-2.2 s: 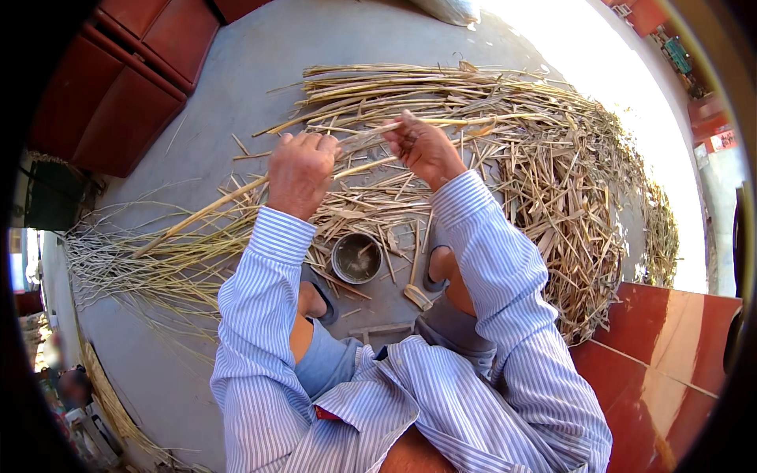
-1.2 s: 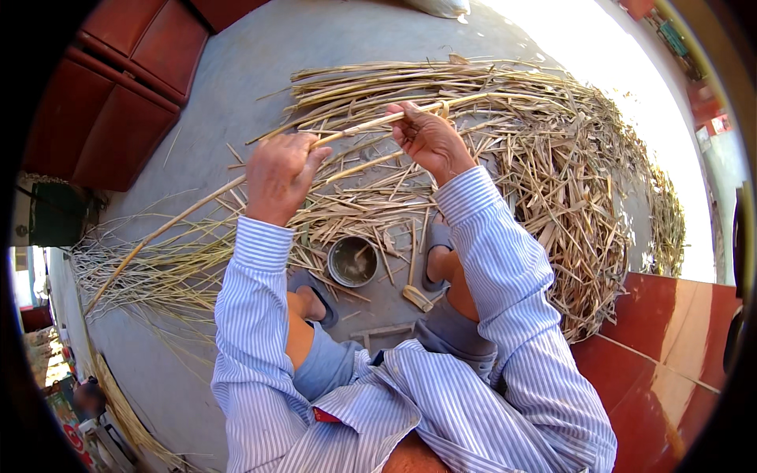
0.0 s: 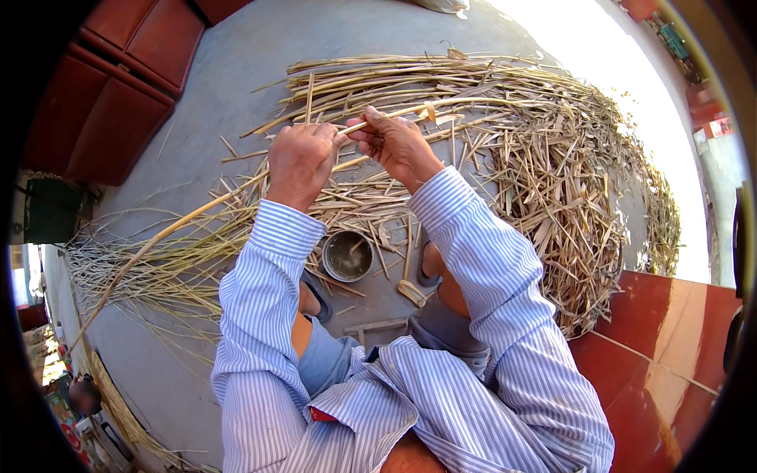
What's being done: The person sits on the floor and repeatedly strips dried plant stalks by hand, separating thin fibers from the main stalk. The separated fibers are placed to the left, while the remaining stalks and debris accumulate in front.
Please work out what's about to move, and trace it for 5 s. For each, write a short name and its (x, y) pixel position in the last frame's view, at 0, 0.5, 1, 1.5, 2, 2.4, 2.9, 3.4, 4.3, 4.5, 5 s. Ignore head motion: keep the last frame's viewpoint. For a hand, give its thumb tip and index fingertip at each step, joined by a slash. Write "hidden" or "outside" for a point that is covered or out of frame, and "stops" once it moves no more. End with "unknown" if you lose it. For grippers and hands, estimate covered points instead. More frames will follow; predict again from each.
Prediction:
long thin dried reed stalk: (278, 169) (283, 154) (293, 150) (303, 158) (252, 183) (272, 200) (291, 188) (281, 191) (282, 189) (278, 194) (275, 196)
left hand: (342, 135)/(327, 131) (337, 135)/(327, 134) (304, 159)/(292, 155) (310, 156)/(304, 155) (237, 199)/(228, 201) (300, 177)/(293, 174) (305, 185)/(297, 182) (275, 201)/(269, 201) (302, 182)/(294, 183) (310, 180)/(298, 179) (291, 191)/(283, 188)
right hand: (378, 105)/(365, 112) (393, 100)/(382, 104) (410, 95)/(400, 101) (421, 82)/(407, 87) (439, 74)/(431, 85) (376, 96)/(367, 110) (343, 131)/(337, 137) (399, 95)/(391, 105) (364, 116)/(357, 118) (340, 134)/(338, 142) (373, 106)/(372, 113)

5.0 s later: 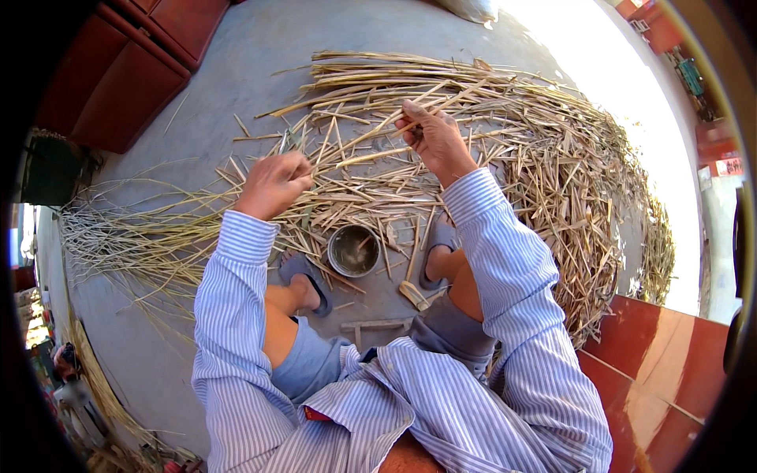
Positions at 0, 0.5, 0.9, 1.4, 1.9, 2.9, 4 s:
long thin dried reed stalk: (296, 181) (292, 188) (313, 176) (311, 165) (325, 156) (312, 154) (302, 176)
left hand: (313, 178)/(305, 175) (350, 149)/(345, 152) (364, 150)/(361, 156) (333, 160)/(325, 162) (378, 136)/(372, 139) (349, 136)/(339, 143) (372, 140)/(368, 144)
right hand: (409, 104)/(406, 111) (426, 116)/(422, 122) (389, 115)/(382, 115) (465, 87)/(458, 92) (453, 86)/(442, 91) (475, 100)/(478, 95) (398, 129)/(395, 122)

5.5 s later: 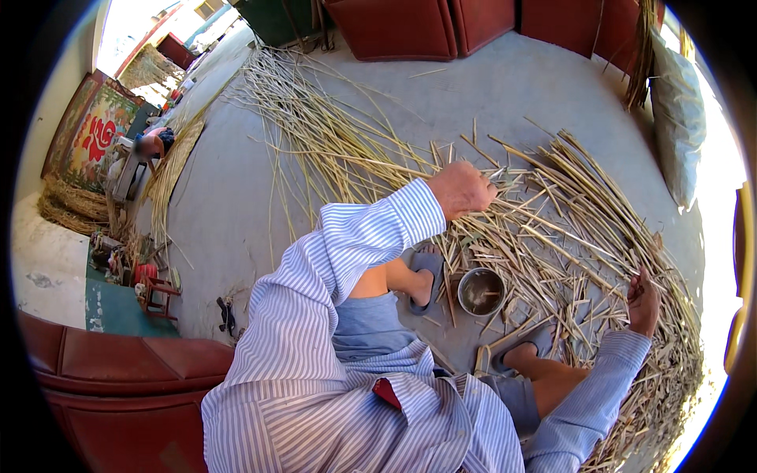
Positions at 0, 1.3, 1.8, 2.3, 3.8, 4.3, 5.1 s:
long thin dried reed stalk: (450, 189) (330, 119) hidden hidden hidden hidden hidden
long thick dried reed stalk: hidden hidden hidden (592, 249) (585, 262) (609, 247) (617, 244)
left hand: (471, 197)/(478, 191) (331, 99)/(331, 98) (477, 239)/(477, 231) (495, 259)/(505, 253) (477, 263)/(494, 247) (504, 230)/(516, 212) (608, 174)/(598, 163)
right hand: (647, 270)/(643, 269) (637, 313)/(632, 321) (601, 272)/(600, 279) (556, 283)/(557, 285) (569, 247)/(566, 250) (603, 232)/(597, 236) (625, 238)/(617, 240)

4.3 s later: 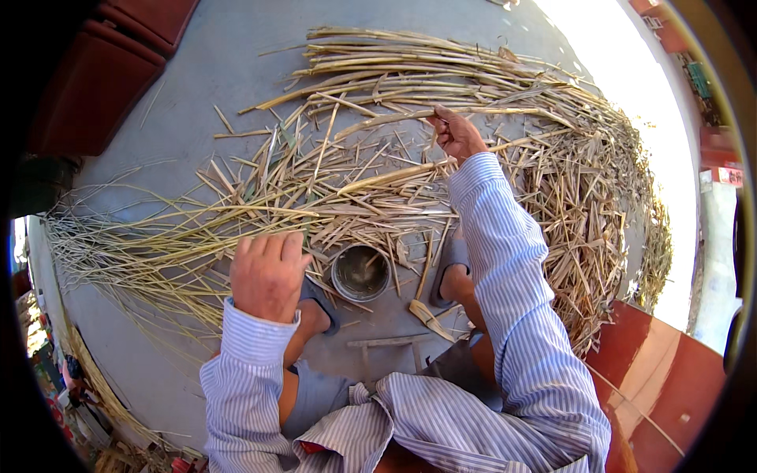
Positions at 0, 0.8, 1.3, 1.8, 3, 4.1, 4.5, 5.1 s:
long thick dried reed stalk: (455, 111) (471, 146) (479, 126) (483, 135) (430, 125) (414, 138) (415, 124) (383, 129)
left hand: (306, 261)/(298, 234) (365, 114)/(327, 104) (423, 159)/(377, 155) (401, 164)/(357, 161) (341, 169)/(294, 169) (362, 180)/(314, 175) (351, 162)/(311, 154) (263, 202)/(228, 195)
right hand: (436, 104)/(432, 113) (477, 122)/(466, 132) (485, 115)/(465, 123) (550, 142)/(534, 141) (483, 120)/(465, 128) (515, 124)/(493, 122) (517, 138)/(503, 146) (551, 132)/(545, 136)

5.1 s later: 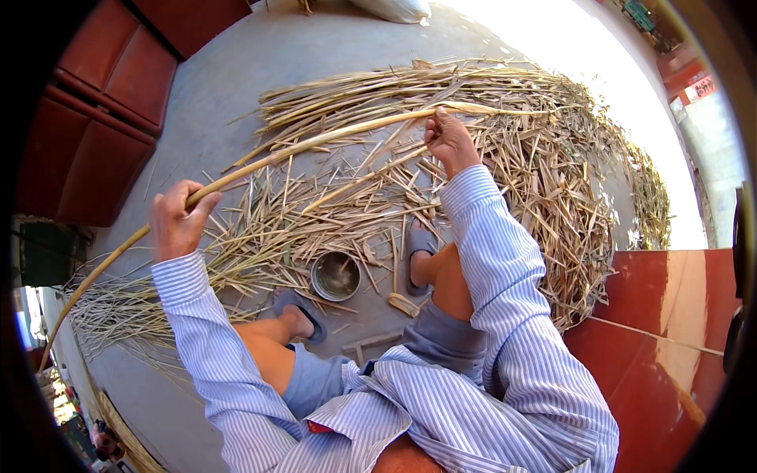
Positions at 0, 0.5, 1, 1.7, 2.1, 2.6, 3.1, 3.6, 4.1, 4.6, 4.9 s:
long thick dried reed stalk: (296, 148) (297, 152) (285, 151) (278, 142) (277, 160) (282, 163) (277, 180) (287, 179) (274, 187) (284, 176) (272, 180)
left hand: (223, 194)/(205, 194) (264, 170)/(242, 175) (248, 163)/(230, 178) (240, 162)/(217, 171) (243, 182)/(222, 184) (282, 167)/(269, 167) (272, 181)/(264, 179) (271, 189)/(260, 189) (253, 205)/(237, 206) (273, 187)/(265, 181) (244, 206)/(240, 207)
right hand: (434, 107)/(431, 112) (377, 116)/(371, 125) (369, 123)/(360, 125) (446, 125)/(437, 123) (441, 117)/(434, 125) (382, 127)/(376, 133) (417, 122)/(413, 126) (465, 143)/(456, 151) (420, 116)/(414, 124) (334, 134)/(332, 145) (422, 87)/(422, 96)

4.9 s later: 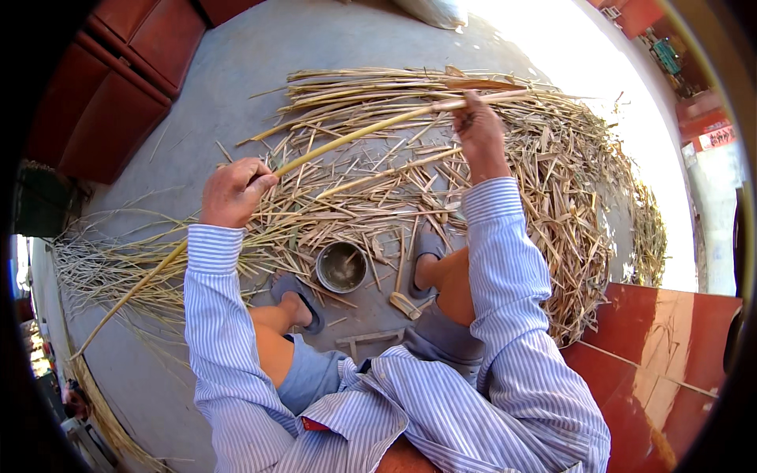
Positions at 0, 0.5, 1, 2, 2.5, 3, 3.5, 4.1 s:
long thick dried reed stalk: (307, 157) (316, 153) (316, 156) (335, 170) (333, 157) (333, 162) (327, 171) (317, 160)
left hand: (274, 178)/(269, 179) (269, 184)/(261, 184) (316, 171)/(301, 169) (287, 214)/(272, 214) (319, 176)/(304, 179) (322, 183)/(304, 182) (276, 204)/(263, 209) (283, 189)/(270, 191)
right hand: (469, 95)/(467, 103) (460, 98)/(449, 97) (417, 103)/(406, 114) (441, 91)/(431, 94) (412, 100)/(400, 97) (389, 106)/(386, 115) (501, 93)/(483, 89) (417, 99)/(413, 109)

